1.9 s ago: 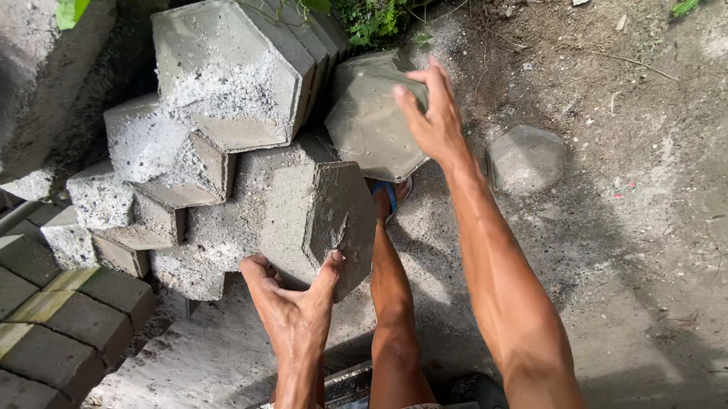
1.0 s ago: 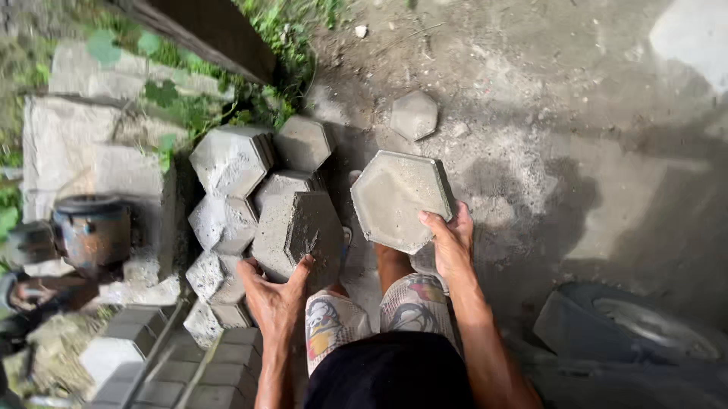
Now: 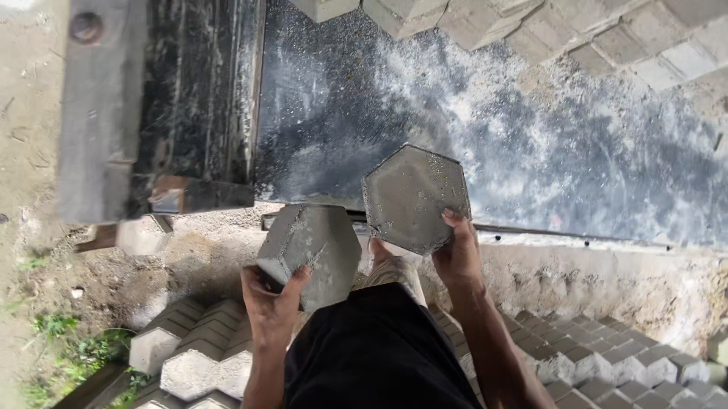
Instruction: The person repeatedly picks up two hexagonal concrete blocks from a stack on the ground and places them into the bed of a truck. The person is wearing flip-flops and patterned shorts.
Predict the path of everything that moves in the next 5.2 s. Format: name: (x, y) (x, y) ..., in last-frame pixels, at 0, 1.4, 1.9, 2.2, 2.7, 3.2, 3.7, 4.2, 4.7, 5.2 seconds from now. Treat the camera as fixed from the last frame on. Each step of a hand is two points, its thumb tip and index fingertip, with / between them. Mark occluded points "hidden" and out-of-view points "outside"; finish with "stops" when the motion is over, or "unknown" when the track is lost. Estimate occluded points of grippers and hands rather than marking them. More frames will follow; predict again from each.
hexagonal concrete block: (311, 254) (371, 73) (366, 23) (349, 27) stops
hexagonal concrete block: (416, 199) outside hidden hidden hidden hidden hidden hidden hidden hidden
hexagonal concrete block: (154, 347) (154, 347) (154, 347) (154, 347) (154, 347) (154, 347) (154, 347) (145, 339) (153, 325) (183, 311)
hexagonal concrete block: hidden hidden hidden hidden hidden hidden hidden (129, 369) (129, 363) (143, 333)
left hand: (305, 276)/(273, 273) (339, 39)/(314, 59) (347, 37)/(317, 37) (321, 61)/(299, 59) (224, 305)/(226, 301) outside/(152, 408) (166, 339)/(180, 330) (152, 343)/(171, 327) (142, 327)/(167, 334) (173, 309)/(190, 320)
right hand: (445, 219)/(440, 206) (413, 43)/(397, 56) outside/(397, 25) (424, 44)/(414, 54) (236, 268)/(233, 262) (100, 404)/(101, 396) (93, 369)/(90, 373) (114, 345)/(116, 343) (123, 353)/(123, 354) (140, 326)/(140, 311)

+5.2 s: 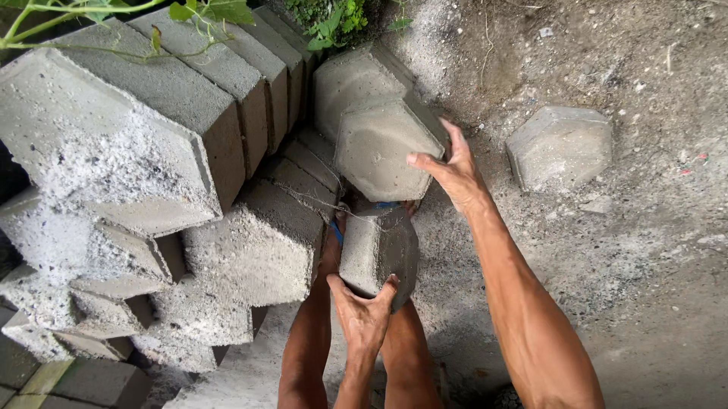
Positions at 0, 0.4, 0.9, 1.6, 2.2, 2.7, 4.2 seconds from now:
hexagonal concrete block: (379, 257) (366, 308) outside outside outside outside hidden
hexagonal concrete block: (390, 148) (432, 186) outside outside outside outside hidden
left hand: (393, 282)/(354, 287) (379, 349)/(330, 354) outside outside outside outside outside
right hand: (410, 160)/(436, 121) (434, 220)/(472, 185) outside outside outside outside outside

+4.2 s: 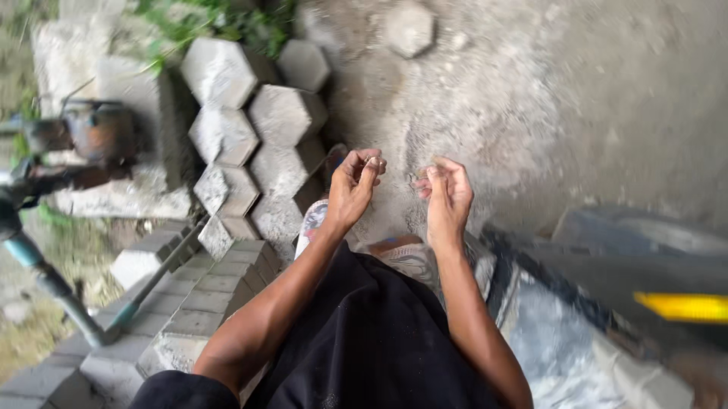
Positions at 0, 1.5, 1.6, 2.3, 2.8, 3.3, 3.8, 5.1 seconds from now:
hexagonal concrete block: (301, 65) (331, 68) (332, 70) (340, 102) (337, 107) (332, 102) (329, 116) outside
hexagonal concrete block: hidden (304, 60) (307, 64) (338, 70) (336, 78) (346, 90) (406, 101) outside
left hand: (377, 167)/(382, 163) (343, 72)/(332, 101) (347, 75)/(340, 92) (356, 110)/(341, 128) (351, 113)/(332, 130) (348, 110)/(332, 125) (340, 147)/(313, 147) outside/(579, 403)
right hand: (432, 176)/(433, 170) (314, 52)/(304, 41) (305, 58)/(296, 50) (340, 50)/(341, 51) (343, 65)/(353, 66) (355, 102)/(365, 88) (411, 126)/(439, 127) outside

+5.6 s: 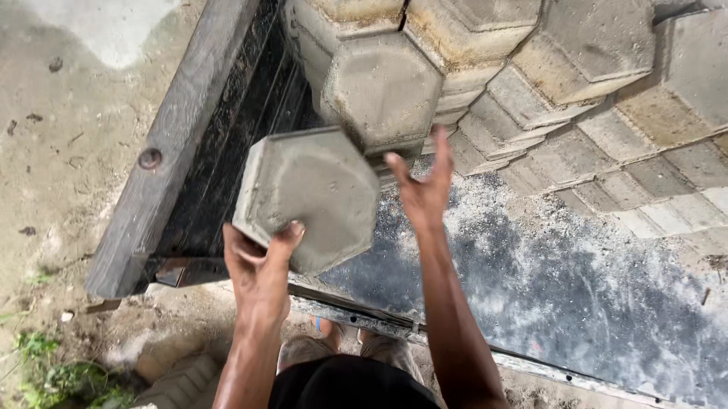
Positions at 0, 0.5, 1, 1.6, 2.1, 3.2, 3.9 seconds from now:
hexagonal concrete block: (307, 199) (400, 114) (382, 80) hidden hidden hidden hidden
hexagonal concrete block: hidden hidden hidden hidden hidden outside (141, 405)
left hand: (308, 228)/(264, 215) (347, 122)/(303, 103) (342, 138)/(323, 109) (187, 388)/(191, 377) outside outside outside
right hand: (388, 162)/(443, 137) (437, 185)/(466, 161) (390, 152)/(446, 125) (214, 370)/(215, 370) outside (133, 380)/(146, 370) (154, 380)/(157, 367)

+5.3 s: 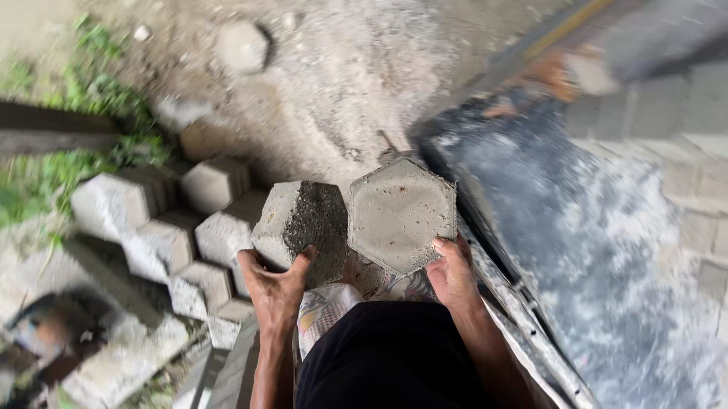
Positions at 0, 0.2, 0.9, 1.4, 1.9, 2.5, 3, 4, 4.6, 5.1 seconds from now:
gritty hexagonal concrete block: (300, 232) (400, 233) (514, 214) (601, 231) (643, 191) (640, 160) stops
hexagonal concrete block: (402, 216) (516, 234) (672, 183) (692, 172) (692, 172) hidden hidden hidden hidden hidden
hexagonal concrete block: (209, 185) (209, 185) (209, 185) (209, 185) (209, 185) (209, 185) (209, 185) (199, 194) (221, 178) (253, 191)
hexagonal concrete block: hidden hidden hidden hidden hidden hidden hidden hidden (195, 187) (208, 177)
left hand: (311, 258)/(268, 264) (413, 258)/(373, 256) (549, 236)/(515, 224) (655, 244)/(608, 222) (685, 227)/(635, 201) (610, 209)/(602, 206) (348, 229)/(354, 229) (220, 192)/(229, 189) (223, 175)/(238, 190) (260, 184)/(267, 202)
right hand: (433, 250)/(443, 242) (524, 273)/(529, 273) (682, 226)/(675, 220) (680, 259)/(645, 234) (687, 238)/(651, 232) (662, 240)/(636, 237) (379, 217)/(369, 213) (192, 188)/(178, 171) (197, 154)/(193, 154) (209, 162)/(208, 151)

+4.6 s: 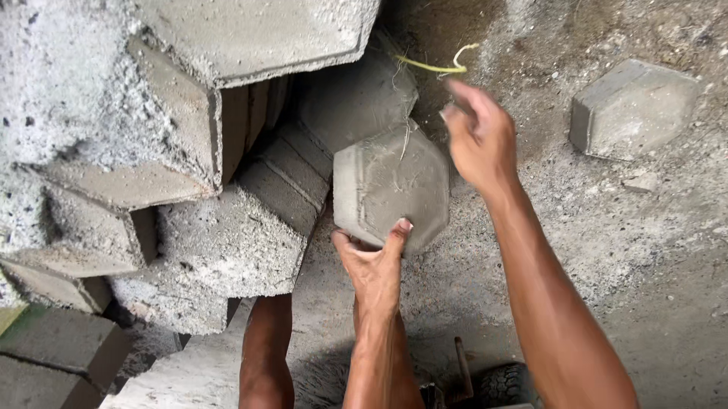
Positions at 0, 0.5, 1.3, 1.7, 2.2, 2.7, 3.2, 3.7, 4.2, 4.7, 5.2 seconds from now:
hexagonal concrete block: (390, 191) (362, 241) outside outside outside outside outside outside outside hidden hidden
hexagonal concrete block: (358, 97) (384, 123) outside outside outside outside outside hidden hidden hidden hidden
left hand: (403, 232)/(363, 231) (379, 270)/(341, 274) outside outside outside outside outside outside outside outside (386, 218)/(382, 217)
right hand: (450, 121)/(449, 93) (421, 117)/(445, 99) outside outside outside outside outside outside outside outside (427, 145)/(441, 121)

